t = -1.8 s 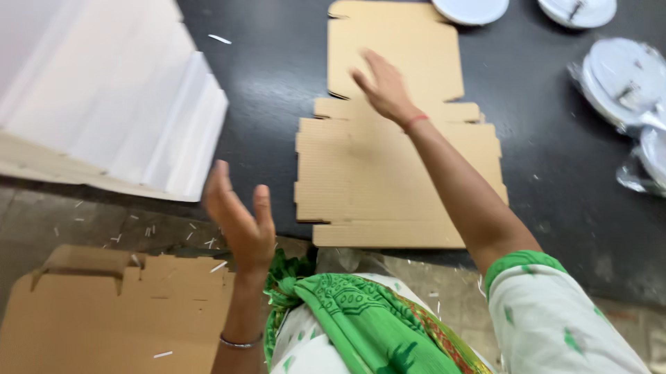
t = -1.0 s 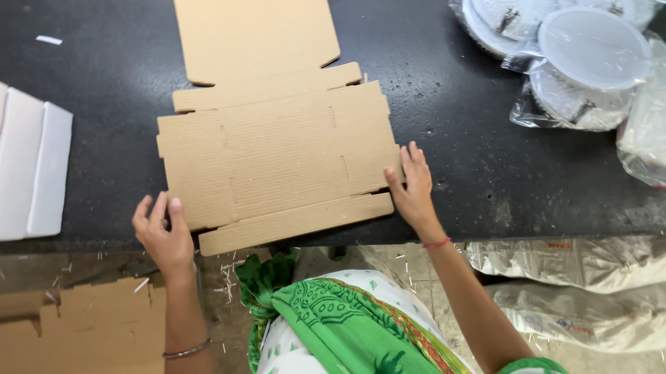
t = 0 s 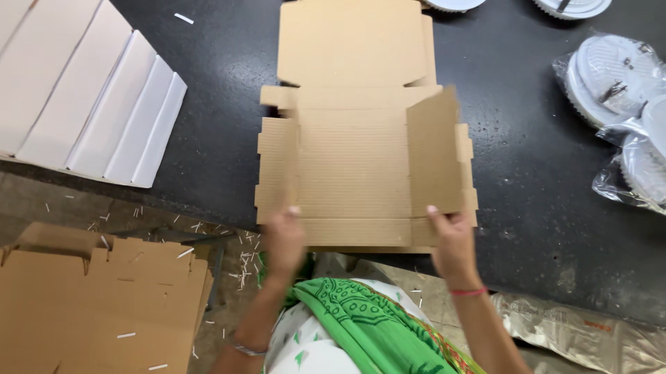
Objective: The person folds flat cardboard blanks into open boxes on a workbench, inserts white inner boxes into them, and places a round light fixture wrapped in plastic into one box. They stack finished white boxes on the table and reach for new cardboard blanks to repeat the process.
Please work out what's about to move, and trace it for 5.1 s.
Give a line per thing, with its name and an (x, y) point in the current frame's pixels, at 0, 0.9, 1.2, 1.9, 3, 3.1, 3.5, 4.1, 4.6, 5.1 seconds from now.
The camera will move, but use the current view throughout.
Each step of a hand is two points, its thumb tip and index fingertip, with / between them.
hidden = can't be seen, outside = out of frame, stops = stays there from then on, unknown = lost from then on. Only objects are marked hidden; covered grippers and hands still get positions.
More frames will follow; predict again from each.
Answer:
left hand: (296, 210)/(289, 191) (309, 111)/(307, 113) (321, 131)/(314, 106) (284, 76)/(294, 107) (318, 234)/(312, 211) (313, 228)/(306, 208) (247, 122)/(266, 110) (267, 110)/(302, 122) (306, 157)/(296, 129) (318, 157)/(306, 128)
right hand: (430, 209)/(432, 189) (415, 118)/(411, 117) (391, 133)/(407, 111) (426, 96)/(408, 123) (362, 274)/(357, 243) (372, 264)/(358, 233) (379, 226)/(371, 218) (384, 237)/(375, 231) (340, 253)/(318, 223) (347, 253)/(327, 223)

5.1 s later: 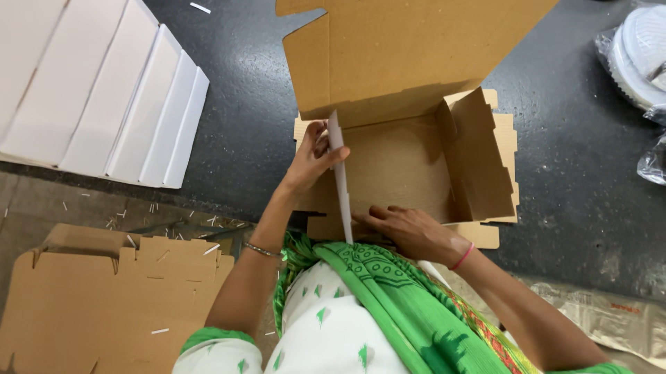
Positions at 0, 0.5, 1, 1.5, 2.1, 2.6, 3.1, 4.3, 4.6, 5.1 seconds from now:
cardboard box blank, white outside: (393, 161) (398, 164) (417, 142) (422, 140) (408, 128) (404, 114) (397, 108) (396, 101) (398, 103) (407, 123)
left hand: (349, 150)/(333, 119) (344, 143)/(322, 113) (357, 178)/(341, 172) (394, 198)/(388, 181) (359, 150)/(365, 115) (379, 172)/(378, 153) (401, 174)/(385, 173) (410, 164)/(389, 161) (428, 159)/(411, 151) (432, 188)/(422, 154)
right hand: (381, 247)/(359, 217) (393, 245)/(392, 233) (423, 214)/(415, 195) (421, 204)/(431, 194) (505, 179)/(483, 149) (476, 175)/(463, 152) (472, 161)/(448, 154) (408, 162)/(427, 150) (429, 156)/(443, 131) outside

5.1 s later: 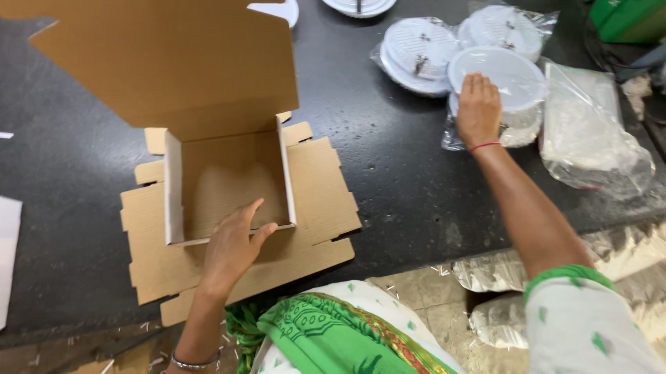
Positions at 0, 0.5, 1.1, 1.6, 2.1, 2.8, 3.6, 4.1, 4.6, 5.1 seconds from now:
cardboard box blank, white outside: (227, 177) (233, 179) (229, 168) (221, 166) (232, 201) (208, 151) (200, 98) (196, 102) (188, 113) (217, 105)
round white light fixture in plastic wrap: (497, 80) (440, 88) (231, 196) (231, 196) hidden hidden hidden hidden hidden hidden
left hand: (275, 226)/(258, 198) (178, 209)/(144, 193) (189, 219)/(154, 197) (142, 101)/(115, 90) (177, 238)/(181, 222) (139, 179)/(96, 132) (90, 40)/(89, 34) (91, 44)/(90, 41) (125, 125)/(97, 93) (153, 139)/(87, 86)
right hand: (456, 92)/(471, 71) (490, 64)/(480, 61) (293, 122)/(287, 111) (267, 64)/(272, 48) (309, 214)/(295, 194) (297, 138)/(296, 107) (265, 32)/(263, 14) (266, 42)/(261, 21) (263, 96)/(259, 81) (279, 137)/(290, 113)

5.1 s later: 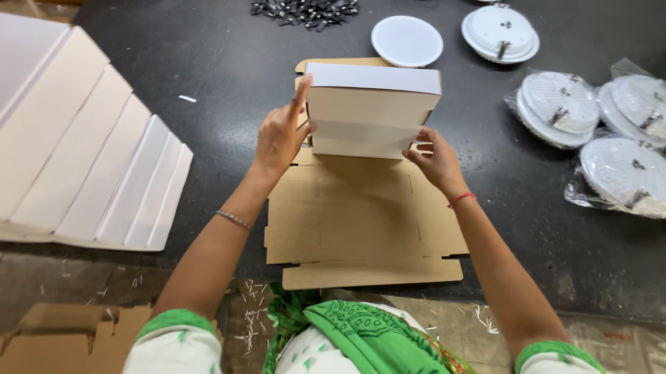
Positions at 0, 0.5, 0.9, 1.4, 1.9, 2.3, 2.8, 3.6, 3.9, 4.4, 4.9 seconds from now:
cardboard box blank, white outside: (369, 112) (370, 128) (362, 186) (336, 197) (184, 89) outside outside hidden hidden hidden hidden
left hand: (314, 128)/(303, 76) (280, 164)/(299, 121) (285, 320)/(299, 313) (224, 197)/(236, 200) (207, 209)/(206, 203) (109, 152)/outside (28, 135)/outside (148, 201)/(99, 185) (255, 229)/(247, 215) (257, 237)/(245, 227) (268, 259)/(266, 252)
right hand: (406, 151)/(418, 133) (454, 132)/(417, 156) (419, 184)/(401, 185) (382, 192)/(371, 186) (264, 94)/(247, 85) (106, 57)/(107, 105) (91, 107)/(122, 133) (452, 288)/(448, 281) (407, 236)/(411, 215) (354, 270)/(353, 251) (478, 240)/(469, 225)

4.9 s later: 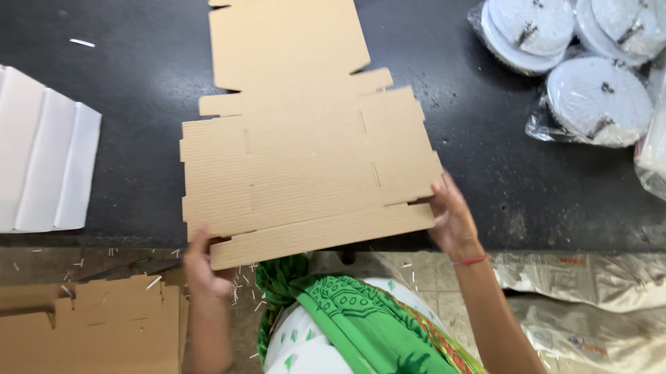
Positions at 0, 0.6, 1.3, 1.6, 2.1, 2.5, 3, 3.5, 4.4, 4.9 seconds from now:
second cardboard box blank, white outside: (312, 166) (315, 156) (320, 154) (311, 152) (309, 159) (309, 154) (300, 157) (308, 155) (318, 167) (317, 151)
left hand: (210, 225)/(211, 217) (319, 208)/(295, 179) (249, 107)/(255, 110) (261, 119)/(250, 95) (243, 87)/(254, 103) (184, 105)/(208, 106) (283, 267)/(275, 243) (274, 222)/(263, 199) (210, 106)/(249, 108) (220, 136)/(238, 113)
right hand: (431, 186)/(424, 170) (334, 206)/(350, 169) (364, 91)/(359, 91) (343, 110)/(353, 86) (349, 80)/(349, 94) (395, 82)/(369, 96) (348, 251)/(350, 230) (329, 245)/(315, 214) (346, 220)/(338, 215) (350, 197)/(335, 192)

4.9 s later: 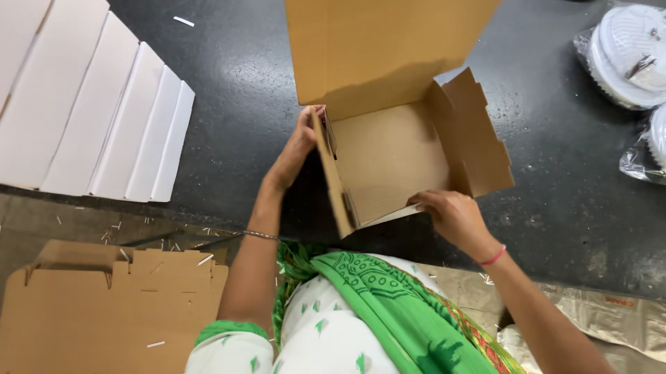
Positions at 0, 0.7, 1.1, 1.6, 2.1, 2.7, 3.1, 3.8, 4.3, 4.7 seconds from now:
second cardboard box blank, white outside: (390, 156) (397, 157) (395, 157) (400, 153) (396, 150) (395, 147) (386, 147) (410, 136) (413, 123) (404, 108)
left hand: (311, 131)/(322, 109) (343, 160)/(324, 126) (349, 158)/(325, 124) (352, 145)/(321, 122) (336, 163)/(306, 147) (382, 210)/(369, 191) (381, 210)/(364, 200) (372, 174)/(379, 172) (428, 213)/(418, 182) (409, 165)/(403, 146)
right hand: (425, 208)/(410, 201) (406, 223)/(367, 214) (393, 227)/(366, 209) (389, 234)/(395, 207) (379, 228)/(377, 207) (406, 214)/(410, 204) (387, 212)/(404, 203) (487, 192)/(480, 178) (482, 184)/(464, 169) (460, 154)/(446, 145)

